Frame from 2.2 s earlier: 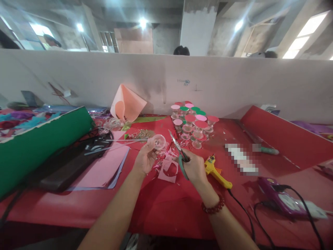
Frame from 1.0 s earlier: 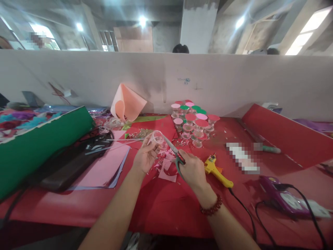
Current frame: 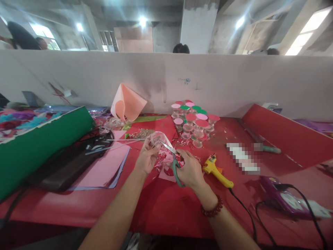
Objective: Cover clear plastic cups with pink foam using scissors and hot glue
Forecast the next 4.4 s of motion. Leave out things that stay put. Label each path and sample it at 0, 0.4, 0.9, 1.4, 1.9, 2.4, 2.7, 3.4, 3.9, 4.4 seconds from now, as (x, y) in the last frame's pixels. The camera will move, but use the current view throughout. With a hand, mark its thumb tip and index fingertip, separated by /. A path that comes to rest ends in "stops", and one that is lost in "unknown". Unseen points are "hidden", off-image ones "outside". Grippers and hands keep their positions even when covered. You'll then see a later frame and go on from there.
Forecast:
clear plastic cup with pink foam: (158, 140) (161, 141) (161, 142) (163, 142) (161, 142) (164, 144) (163, 145) (163, 145) (157, 141) (155, 140)
left hand: (162, 146)/(155, 136) (165, 148)/(158, 138) (166, 148)/(161, 138) (164, 148)/(161, 139) (161, 146)/(160, 141) (165, 148)/(164, 138) (167, 149)/(164, 141) (166, 151)/(164, 142) (159, 145)/(156, 136) (158, 144)/(156, 137)
right hand: (172, 163)/(175, 152) (174, 160)/(178, 152) (174, 161)/(177, 153) (176, 159)/(179, 151) (176, 159)/(176, 152) (177, 158)/(178, 149) (176, 158)/(177, 151) (173, 159)/(173, 161) (175, 160)/(177, 149) (176, 160)/(176, 151)

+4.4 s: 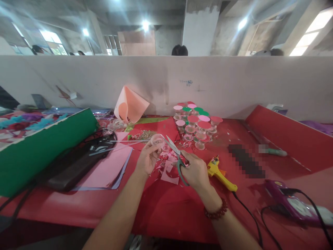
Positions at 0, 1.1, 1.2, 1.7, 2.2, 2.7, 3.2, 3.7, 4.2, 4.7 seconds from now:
clear plastic cup with pink foam: (158, 142) (159, 143) (159, 142) (161, 143) (165, 146) (166, 147) (164, 144) stops
left hand: (161, 146)/(158, 138) (162, 147)/(159, 139) (163, 148)/(161, 140) (163, 147)/(159, 141) (166, 150)/(164, 145) (166, 149)/(165, 145) (163, 147)/(162, 144) (161, 144)/(159, 139) (160, 145)/(159, 141) (162, 145)/(159, 144)
right hand: (178, 162)/(178, 153) (178, 162)/(177, 160) (177, 162)/(176, 162) (177, 162)/(179, 152) (179, 161)/(180, 151) (178, 161)/(179, 159) (177, 161)/(179, 153) (177, 161)/(178, 160) (173, 164)/(176, 167) (176, 162)/(178, 152)

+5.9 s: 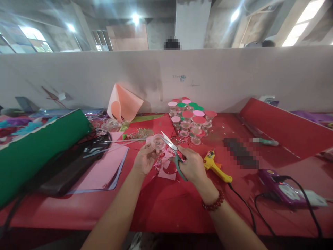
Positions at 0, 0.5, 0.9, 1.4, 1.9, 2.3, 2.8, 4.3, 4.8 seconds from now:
left hand: (156, 144)/(156, 141) (157, 144)/(157, 138) (153, 141)/(153, 138) (153, 142)/(152, 138) (155, 142)/(154, 140) (155, 142)/(154, 140) (156, 144)/(152, 137) (149, 141)/(151, 135) (151, 140)/(151, 136)
right hand: (174, 156)/(174, 148) (169, 159)/(172, 162) (172, 160)/(173, 156) (173, 158)/(173, 153) (170, 159)/(173, 162) (172, 157)/(174, 156) (173, 158)/(173, 150) (168, 163)/(169, 163) (174, 158)/(173, 151)

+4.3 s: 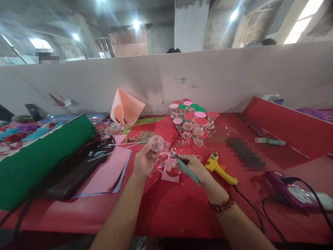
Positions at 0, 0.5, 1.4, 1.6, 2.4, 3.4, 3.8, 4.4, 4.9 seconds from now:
right hand: (171, 165)/(172, 165) (176, 160)/(176, 153) (171, 165)/(174, 166) (172, 161)/(173, 164) (178, 160)/(176, 151) (176, 160)/(177, 151) (176, 159)/(176, 151) (176, 159)/(176, 158) (176, 160)/(177, 152)

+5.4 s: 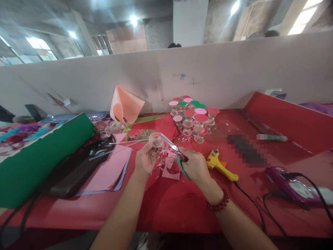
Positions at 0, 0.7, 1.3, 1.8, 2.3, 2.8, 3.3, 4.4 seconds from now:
right hand: (176, 157)/(176, 152) (174, 156)/(178, 161) (177, 158)/(176, 149) (175, 157)/(175, 152) (176, 157)/(176, 155) (175, 157)/(180, 161) (175, 158)/(179, 160) (177, 157)/(179, 148)

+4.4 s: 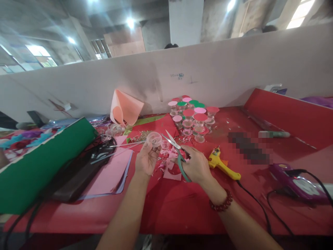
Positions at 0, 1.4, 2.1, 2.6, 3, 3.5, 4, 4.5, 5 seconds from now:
clear plastic cup with pink foam: (155, 140) (156, 140) (154, 142) (158, 143) (157, 142) (160, 143) (162, 143) (159, 143) (157, 142)
left hand: (152, 142)/(151, 137) (155, 144)/(153, 139) (160, 147)/(151, 137) (163, 148)/(158, 138) (163, 148)/(157, 137) (165, 149)/(161, 139) (166, 150)/(162, 141) (161, 148)/(159, 138) (161, 148)/(156, 136)

